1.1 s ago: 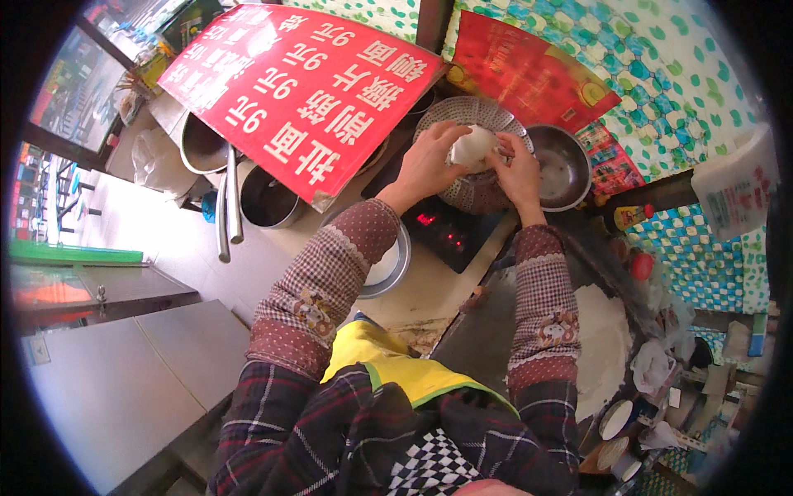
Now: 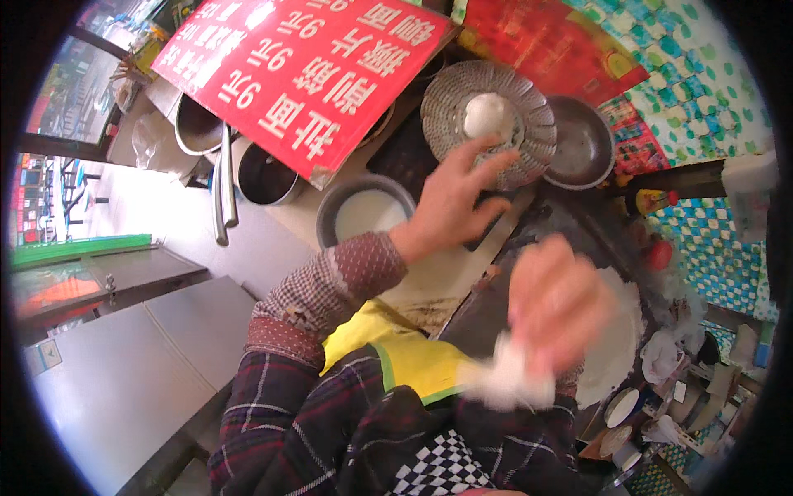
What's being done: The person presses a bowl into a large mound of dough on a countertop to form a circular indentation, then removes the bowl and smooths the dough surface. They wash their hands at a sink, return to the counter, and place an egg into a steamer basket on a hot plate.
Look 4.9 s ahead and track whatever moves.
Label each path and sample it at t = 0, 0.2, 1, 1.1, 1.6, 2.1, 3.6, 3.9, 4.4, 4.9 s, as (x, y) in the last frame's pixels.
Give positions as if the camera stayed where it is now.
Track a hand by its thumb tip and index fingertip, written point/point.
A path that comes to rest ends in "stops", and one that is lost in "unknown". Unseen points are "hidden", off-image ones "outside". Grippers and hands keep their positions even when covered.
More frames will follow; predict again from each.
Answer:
small torn piece of white bun: (506, 379) outside (439, 292) (436, 281) hidden hidden hidden hidden hidden hidden
dark metal pot: (268, 172) (268, 172) (268, 172) (268, 172) (268, 172) (278, 183) (430, 383) (460, 420) (458, 414) (445, 374)
left hand: (495, 207)/(511, 159) (461, 308)/(482, 278) (381, 334)/(388, 319) (368, 321)/(374, 304) (264, 197)/(264, 195) (263, 204)/(258, 203) (386, 373)/(400, 364) (424, 398)/(424, 393) (426, 403)/(425, 396) (410, 366)/(404, 359)
right hand: (534, 350)/(534, 347) (505, 488)/(502, 494) (437, 301)/(442, 286) (434, 288)/(436, 276) (440, 262)/(453, 245) (414, 291)/(423, 273) (445, 413)/(444, 383) (455, 451)/(465, 429) (448, 437)/(461, 422) (444, 406)/(450, 390)

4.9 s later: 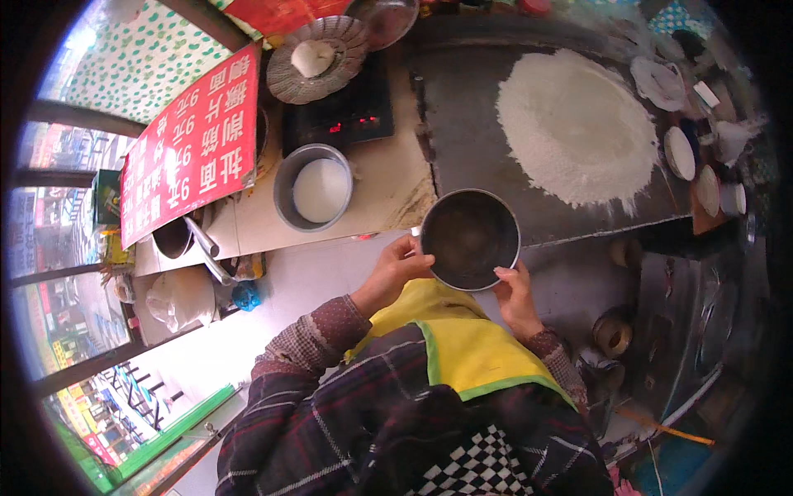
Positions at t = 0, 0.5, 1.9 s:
dark metal pot: (470, 239) (450, 228) (406, 186)
left hand: (427, 254)/(419, 255) (330, 221)/(343, 218) (366, 200)/(364, 174)
right hand: (500, 270)/(495, 254) (477, 255)/(473, 244) (445, 224)/(453, 197)

